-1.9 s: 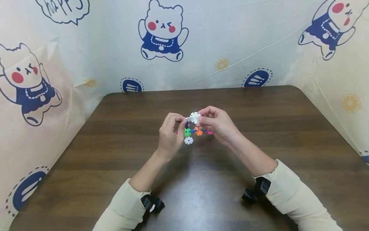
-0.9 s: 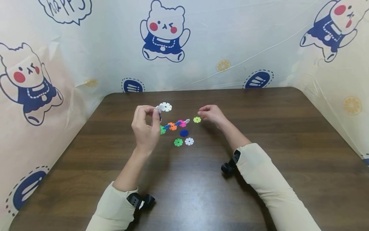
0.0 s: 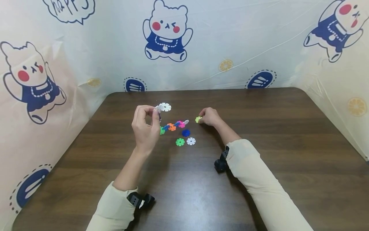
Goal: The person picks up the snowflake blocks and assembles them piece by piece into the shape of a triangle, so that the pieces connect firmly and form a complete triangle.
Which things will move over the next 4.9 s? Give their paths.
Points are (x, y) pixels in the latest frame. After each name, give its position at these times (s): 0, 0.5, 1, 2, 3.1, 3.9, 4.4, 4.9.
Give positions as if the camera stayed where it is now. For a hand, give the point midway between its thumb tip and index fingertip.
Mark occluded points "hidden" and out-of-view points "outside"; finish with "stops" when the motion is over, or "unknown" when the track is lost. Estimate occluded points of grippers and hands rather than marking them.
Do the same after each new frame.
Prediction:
multicolored snowflake block assembly: (166, 127) (169, 127) (176, 129) (187, 132) (187, 133) (175, 128) (168, 124) (167, 124)
yellow snowflake block: (198, 119) (201, 119) (205, 113) (199, 113) (197, 113) (181, 103) (169, 99) (169, 99)
left hand: (150, 109) (154, 110) (161, 112) (171, 115) (172, 117) (160, 111) (150, 107) (149, 107)
right hand: (194, 120) (198, 117) (203, 113) (196, 113) (192, 114) (189, 123) (186, 133) (185, 141)

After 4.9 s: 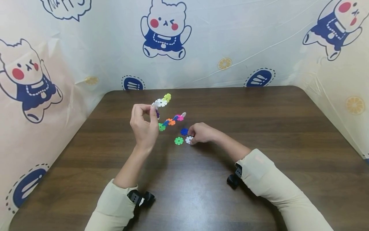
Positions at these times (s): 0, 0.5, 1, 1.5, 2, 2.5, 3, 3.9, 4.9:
multicolored snowflake block assembly: (166, 123) (165, 123) (167, 124) (171, 126) (178, 129) (183, 131) stops
yellow snowflake block: (167, 98) (166, 98) (168, 98) (174, 101) (183, 105) (191, 109) (192, 111) (191, 113) (186, 117)
white snowflake block: (189, 140) (189, 140) (191, 137) (195, 120) (200, 109) (200, 107) (199, 107) (198, 111) (191, 114)
left hand: (147, 106) (146, 106) (148, 106) (153, 108) (160, 110) (167, 114) (170, 117) (169, 118) (179, 118)
right hand: (184, 140) (185, 141) (188, 135) (193, 119) (198, 109) (197, 107) (196, 108) (195, 112) (188, 114)

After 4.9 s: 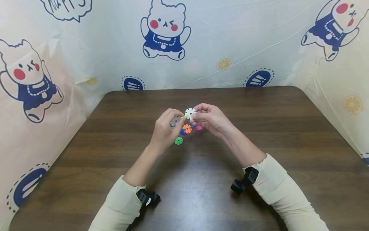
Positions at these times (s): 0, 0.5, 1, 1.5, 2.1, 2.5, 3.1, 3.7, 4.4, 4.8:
multicolored snowflake block assembly: (184, 129) (173, 126) (160, 121) (160, 122) (161, 123) (165, 125) (173, 128) (179, 133) (180, 136) (180, 136)
yellow snowflake block: (185, 116) (172, 112) (158, 107) (155, 106) (158, 107) (162, 109) (171, 112) (179, 117) stops
white snowflake block: (190, 114) (176, 109) (161, 103) (158, 103) (162, 104) (165, 105) (176, 110) (184, 114) (186, 116) (186, 117)
dark blue snowflake block: (183, 133) (183, 133) (183, 133) (184, 131) (184, 130) (187, 123) (194, 110) (194, 108) (195, 111) (193, 113)
left hand: (179, 118) (165, 113) (150, 108) (148, 108) (151, 109) (155, 110) (165, 115) (172, 118) stops
right hand: (187, 114) (183, 115) (179, 126) (179, 131) (181, 129) (184, 122) (192, 109) (192, 107) (192, 109) (190, 112)

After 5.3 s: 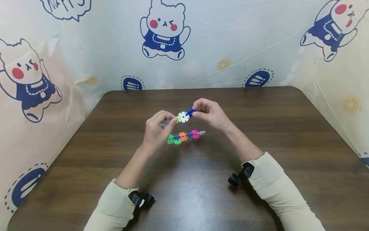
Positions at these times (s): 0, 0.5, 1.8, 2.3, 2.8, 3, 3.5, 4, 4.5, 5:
multicolored snowflake block assembly: (178, 137) (167, 131) (156, 125) (158, 126) (158, 126) (158, 126) (158, 126) (158, 127) (162, 127) (171, 131)
yellow snowflake block: (178, 119) (166, 113) (149, 105) (152, 106) (152, 107) (151, 107) (151, 107) (152, 107) (157, 108) (171, 115)
white snowflake block: (183, 117) (171, 110) (152, 102) (155, 103) (155, 104) (155, 103) (155, 103) (155, 104) (161, 106) (175, 113)
dark blue snowflake block: (191, 112) (178, 105) (158, 96) (160, 97) (160, 97) (160, 96) (161, 96) (160, 98) (168, 99) (183, 107)
green snowflake block: (178, 141) (178, 141) (178, 140) (177, 141) (181, 160) (181, 160) (182, 162) (184, 163) (188, 141) (196, 114)
left hand: (171, 120) (159, 114) (141, 106) (144, 107) (144, 107) (143, 108) (144, 107) (144, 108) (149, 109) (163, 117)
right hand: (187, 112) (185, 116) (174, 140) (175, 142) (175, 145) (176, 153) (177, 164) (180, 163) (185, 139) (193, 113)

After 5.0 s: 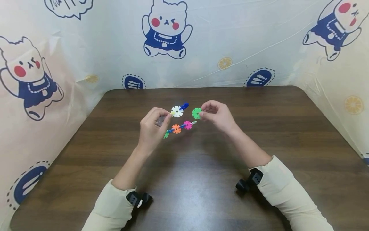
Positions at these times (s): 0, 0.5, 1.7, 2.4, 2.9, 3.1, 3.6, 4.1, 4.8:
multicolored snowflake block assembly: (172, 130) (176, 131) (178, 132) (190, 136) (192, 138) (191, 136) (192, 135) stops
yellow snowflake block: (172, 114) (177, 117) (179, 117) hidden hidden hidden hidden (175, 125) (182, 130)
white snowflake block: (177, 112) (182, 114) (184, 115) hidden hidden hidden hidden (178, 118) (186, 124)
dark blue snowflake block: (185, 106) (191, 110) (192, 111) (193, 112) hidden hidden hidden (181, 110) (190, 118)
green snowflake block: (197, 114) (202, 106) (198, 108) (198, 108) (196, 108) (193, 107) (190, 105) (183, 101) (193, 109)
left hand: (165, 116) (170, 118) (172, 119) (188, 113) (188, 113) (184, 112) (182, 110) (174, 105) (184, 113)
right hand: (195, 112) (200, 105) (196, 108) (197, 106) (199, 105) (208, 104) (210, 119) (210, 115) (209, 106)

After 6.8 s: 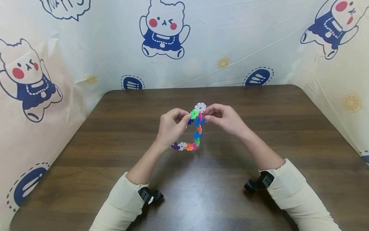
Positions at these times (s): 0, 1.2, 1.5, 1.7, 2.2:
multicolored snowflake block assembly: (193, 135) (198, 117) (201, 117) (203, 120) (203, 127)
yellow snowflake block: hidden (188, 113) (191, 115) (193, 119) (194, 126)
white snowflake block: hidden (191, 106) (194, 108) (196, 113) (196, 121)
dark blue snowflake block: (190, 121) (195, 100) (197, 103) (197, 109) (198, 118)
green snowflake block: (195, 114) (199, 93) (199, 98) (199, 104) (199, 113)
left hand: (184, 116) (178, 115) (182, 116) (184, 122) (185, 129)
right hand: (199, 117) (208, 116) (209, 115) (209, 117) (209, 123)

